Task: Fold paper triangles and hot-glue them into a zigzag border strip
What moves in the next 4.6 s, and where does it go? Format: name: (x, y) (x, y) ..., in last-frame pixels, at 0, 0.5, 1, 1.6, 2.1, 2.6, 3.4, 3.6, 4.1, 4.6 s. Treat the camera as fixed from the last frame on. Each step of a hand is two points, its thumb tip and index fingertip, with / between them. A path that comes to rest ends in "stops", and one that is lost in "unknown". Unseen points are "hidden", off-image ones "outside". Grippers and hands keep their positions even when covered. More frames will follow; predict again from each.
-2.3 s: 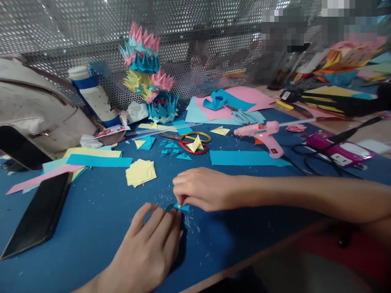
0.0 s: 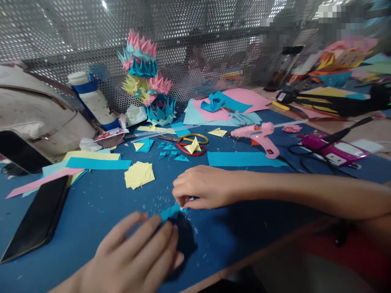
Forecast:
blue zigzag strip of paper triangles: (166, 214) (172, 213) (171, 210) (169, 207) (161, 188) (157, 181) (155, 193) (151, 186) (153, 194) (151, 192)
short white glue stick piece: (182, 208) hidden hidden hidden hidden hidden hidden hidden hidden (184, 172)
left hand: (166, 242)/(174, 236) (165, 212)/(162, 216) (166, 205)/(163, 215) (165, 202)/(160, 210) (156, 187)/(152, 196) (150, 184)/(147, 193) (149, 197)/(147, 209) (151, 199)/(146, 199) (161, 194)/(158, 193) (157, 190)/(153, 193)
right hand: (187, 205)/(183, 207) (181, 178)/(180, 182) (171, 208)/(176, 204) (168, 194)/(173, 193) (175, 192)/(181, 192) (174, 183)/(176, 179) (168, 201)/(175, 202) (169, 198)/(176, 193) (169, 199)/(173, 195) (247, 163)/(249, 171)

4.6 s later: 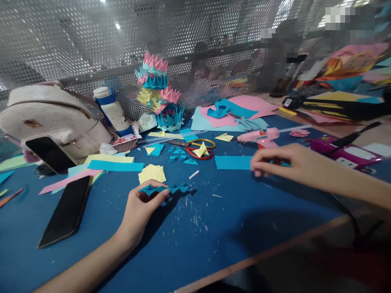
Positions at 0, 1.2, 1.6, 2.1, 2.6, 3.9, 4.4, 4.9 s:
blue zigzag strip of paper triangles: (166, 190) (165, 184) (161, 183) (167, 194) (168, 195) (174, 214) (173, 213) (172, 193)
pink hot glue gun: (263, 137) hidden (218, 160) (217, 163) (217, 163) (223, 178) (228, 187) (225, 180)
left hand: (171, 189)/(167, 192) (166, 183)/(163, 183) (163, 182)/(160, 182) (173, 193)/(174, 194) (174, 194)/(175, 196) (180, 217)/(180, 220) (180, 215)/(181, 217) (171, 192)/(165, 175)

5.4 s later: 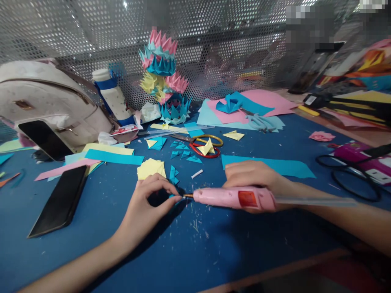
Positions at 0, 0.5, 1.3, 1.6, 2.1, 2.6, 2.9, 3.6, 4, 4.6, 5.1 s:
pink hot glue gun: (238, 198) (238, 201) (238, 200) (238, 199) (238, 200) (239, 199) (238, 199) (239, 198) (237, 197) (235, 191) (231, 186)
left hand: (178, 194)/(178, 199) (181, 196)/(181, 201) (178, 194)/(180, 198) (180, 195)/(180, 198) (178, 194)/(180, 196) (179, 194)/(181, 198) (179, 194)/(181, 196) (177, 193)/(180, 196) (177, 193)/(180, 196) (151, 165)/(152, 168) (126, 172)/(124, 176)
right hand: (240, 205)/(233, 199) (235, 201)/(229, 201) (236, 204)/(229, 200) (236, 203)/(229, 199) (236, 203)/(228, 200) (237, 205)/(231, 200) (237, 203)/(230, 199) (237, 203)/(232, 198) (237, 205)/(231, 199) (235, 199)/(227, 193) (233, 199)/(229, 191)

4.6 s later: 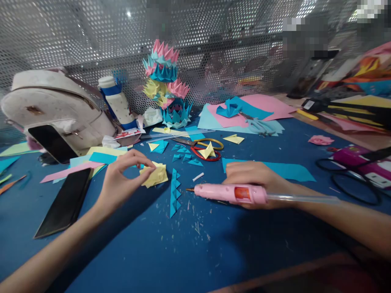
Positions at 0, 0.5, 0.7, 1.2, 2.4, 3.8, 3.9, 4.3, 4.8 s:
pink hot glue gun: (235, 194) (231, 189) (230, 188) (232, 185) (229, 180) (229, 178) (229, 177) (233, 169) (234, 165)
left hand: (154, 168)/(155, 171) (129, 174)/(127, 178) (127, 174)/(129, 177) (160, 182)/(169, 167) (124, 160)/(124, 153) (145, 161)/(151, 155) (155, 170)/(162, 159) (175, 194)/(179, 161) (174, 199)/(176, 164)
right hand: (235, 201)/(227, 196) (233, 202)/(229, 194) (229, 197)/(227, 192) (227, 194)/(231, 193) (226, 189)/(234, 188) (225, 187)/(238, 188) (225, 185)/(240, 186) (228, 178)/(241, 180) (228, 176)/(238, 177)

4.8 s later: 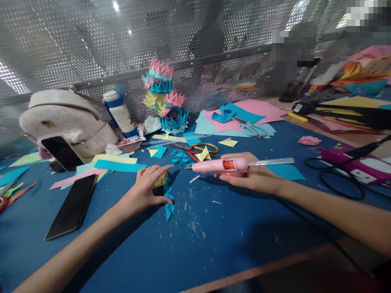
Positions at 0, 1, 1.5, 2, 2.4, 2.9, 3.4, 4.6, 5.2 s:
blue zigzag strip of paper triangles: (169, 195) (163, 201) (168, 204) (179, 193) (178, 194) (175, 197) (171, 192) (173, 190) (172, 187)
pink hot glue gun: (224, 166) (221, 166) (222, 164) (222, 161) (224, 154) (224, 154) (226, 168) stops
left hand: (172, 200)/(174, 167) (160, 190)/(163, 192) (158, 190)/(169, 189) (166, 192)/(172, 196) (174, 198)/(175, 190) (171, 199)/(175, 193) (168, 192)/(171, 192) (162, 191)/(170, 191) (159, 188)/(168, 188)
right hand: (218, 176)/(228, 176) (216, 177)/(218, 175) (217, 176)/(212, 170) (217, 173)/(216, 170) (218, 164)/(216, 166) (217, 164)/(216, 166) (223, 182)/(218, 180) (218, 182)/(229, 186) (220, 184)/(216, 182)

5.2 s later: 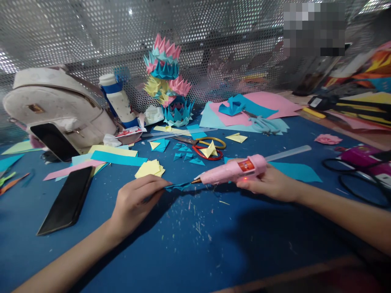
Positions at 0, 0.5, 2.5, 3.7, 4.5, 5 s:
pink hot glue gun: (238, 169) (238, 172) (291, 149) stops
small folded blue paper triangle: (197, 162) (197, 162) (197, 162) (194, 172) (194, 192) (194, 194)
left hand: (162, 186)/(172, 187) (161, 185)/(171, 185) (165, 182)/(168, 184) (167, 186)/(165, 185) stops
right hand: (232, 185)/(225, 182) (233, 185)/(229, 183) (306, 189)/(295, 171) (190, 171)/(194, 168) (192, 192)/(187, 189) (195, 198)/(196, 197)

